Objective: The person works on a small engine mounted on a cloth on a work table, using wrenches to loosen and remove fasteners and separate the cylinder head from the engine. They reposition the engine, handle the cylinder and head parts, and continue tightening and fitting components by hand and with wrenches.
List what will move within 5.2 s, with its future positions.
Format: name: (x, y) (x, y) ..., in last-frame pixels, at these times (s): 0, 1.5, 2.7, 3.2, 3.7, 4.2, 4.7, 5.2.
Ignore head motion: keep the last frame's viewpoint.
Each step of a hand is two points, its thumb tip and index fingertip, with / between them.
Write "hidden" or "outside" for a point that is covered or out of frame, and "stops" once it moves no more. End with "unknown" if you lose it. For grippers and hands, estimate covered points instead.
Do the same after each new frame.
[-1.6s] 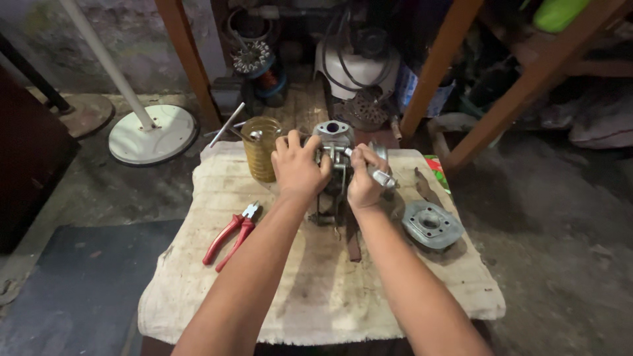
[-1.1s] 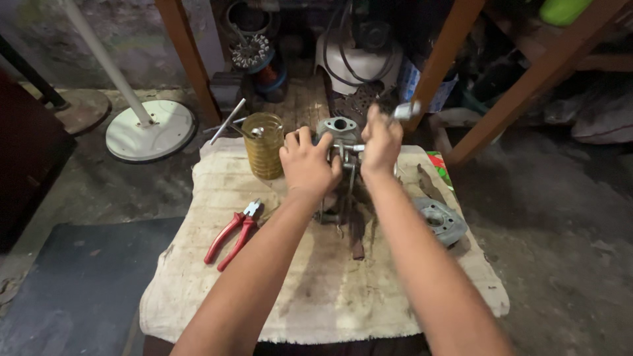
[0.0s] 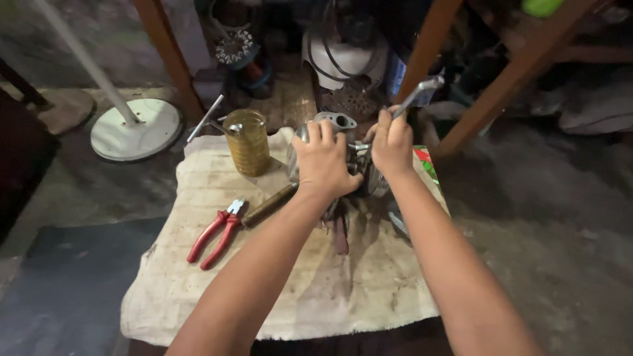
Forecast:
silver offset ring wrench: (400, 111) (349, 90) (367, 94) (375, 101) (356, 212) (352, 234) stops
small engine block with cylinder: (338, 160) (322, 161) (331, 161) (335, 161) (324, 160) stops
left hand: (357, 177)/(336, 139) (344, 178)/(314, 141) (351, 178)/(328, 142) (355, 179)/(337, 137) (338, 174)/(316, 138) (342, 176)/(321, 138) (338, 153)/(306, 127) (297, 134)/(300, 137)
right hand: (383, 113)/(382, 117) (341, 96)/(354, 103) (356, 95)/(363, 102) (368, 106)/(372, 108) (370, 219)/(359, 208) (387, 205)/(378, 197) (351, 136)/(350, 140) (362, 137)/(354, 149)

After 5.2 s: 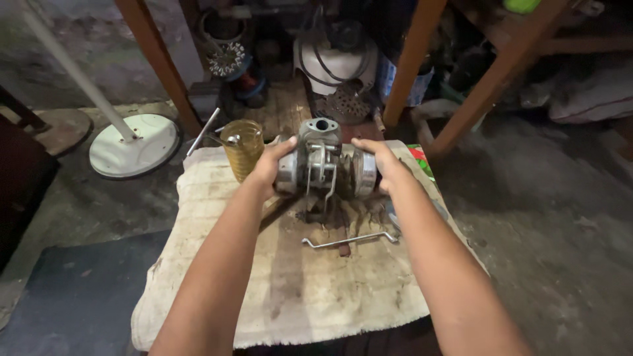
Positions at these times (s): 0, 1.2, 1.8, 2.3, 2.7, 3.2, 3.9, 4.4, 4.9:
small engine block with cylinder: (322, 165) (337, 135) (333, 152) (335, 161) (335, 162) (344, 162) stops
finned cylinder head: (394, 215) (394, 215) (394, 215) (394, 215) (394, 215) (417, 210) (418, 212) hidden (332, 103)
left hand: (292, 141)/(295, 143) (308, 133)/(302, 110) (312, 157)/(292, 132) (314, 162)/(307, 135) (311, 151)/(298, 97) (353, 168)/(337, 122) (355, 168)/(321, 100) stops
right hand: (356, 140)/(349, 153) (373, 154)/(382, 121) (362, 184)/(378, 140) (362, 182)/(375, 147) (358, 165)/(371, 143) (409, 233)/(410, 185) (412, 210)/(419, 184) (363, 107)/(370, 78) (366, 133)/(366, 119)

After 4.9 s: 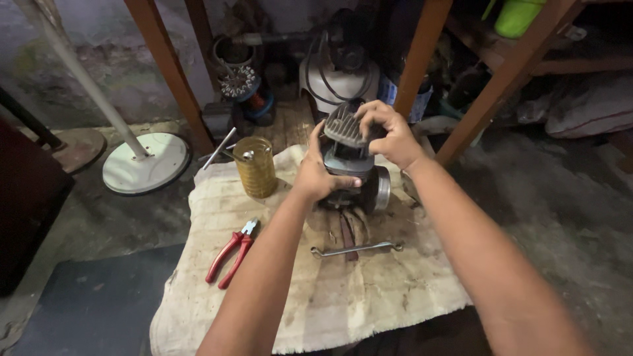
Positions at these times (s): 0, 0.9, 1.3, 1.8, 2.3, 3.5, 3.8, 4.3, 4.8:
finned cylinder head: (349, 128) (344, 133) (356, 122) (354, 125) (339, 128) (335, 144) (339, 147) stops
left hand: (358, 185)/(323, 120) (342, 152)/(335, 127) (346, 148)/(337, 126) (348, 152)/(340, 131) (348, 151)/(339, 128) (340, 153)/(336, 130) (335, 160)/(336, 135) (326, 160)/(322, 125) (327, 138)/(327, 131)
right hand: (368, 149)/(367, 136) (332, 148)/(350, 101) (370, 101)/(356, 89) (389, 101)/(364, 98) (357, 120)/(351, 95) (335, 147)/(336, 105) (333, 152)/(336, 111) (330, 156)/(346, 91) (333, 160)/(351, 96)

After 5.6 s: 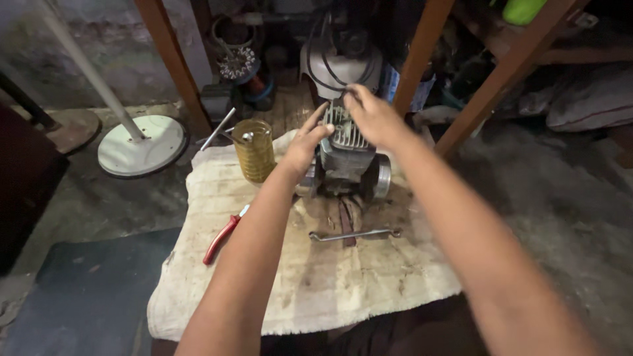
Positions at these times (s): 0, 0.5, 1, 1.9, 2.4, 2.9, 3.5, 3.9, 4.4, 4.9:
small engine block with cylinder: (346, 169) (342, 170) (349, 171) (343, 172) (340, 180) (340, 181) (343, 181) (346, 178) stops
finned cylinder head: (347, 130) (342, 138) (351, 136) (344, 134) (340, 142) (339, 144) (342, 145) (347, 144) (347, 141) (346, 138)
left hand: (331, 127)/(330, 103) (327, 132)/(327, 117) (326, 129)/(331, 113) (345, 138)/(328, 110) (342, 149)/(322, 119) (339, 153)/(326, 120) (340, 152)/(328, 120) (338, 149)/(326, 116) stops
right hand: (344, 97)/(350, 84) (333, 108)/(334, 110) (378, 87)/(369, 86) (365, 102)/(353, 99) (362, 114)/(351, 108) (360, 117)/(351, 111) (362, 117)/(353, 111) (404, 153)/(402, 147) (411, 209)/(410, 196) (382, 128)/(379, 116)

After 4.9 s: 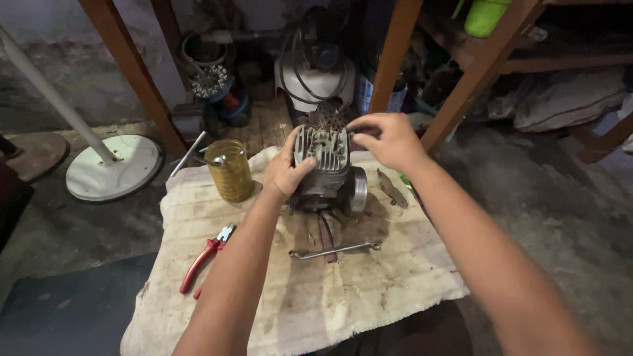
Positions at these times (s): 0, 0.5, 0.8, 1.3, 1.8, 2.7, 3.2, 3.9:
right hand: (356, 139)/(353, 127) (345, 153)/(339, 140) (343, 150)/(341, 139) (347, 151)/(343, 140) (348, 155)/(347, 143) (351, 138)/(348, 144) (352, 152)/(350, 139) (344, 154)/(345, 139)

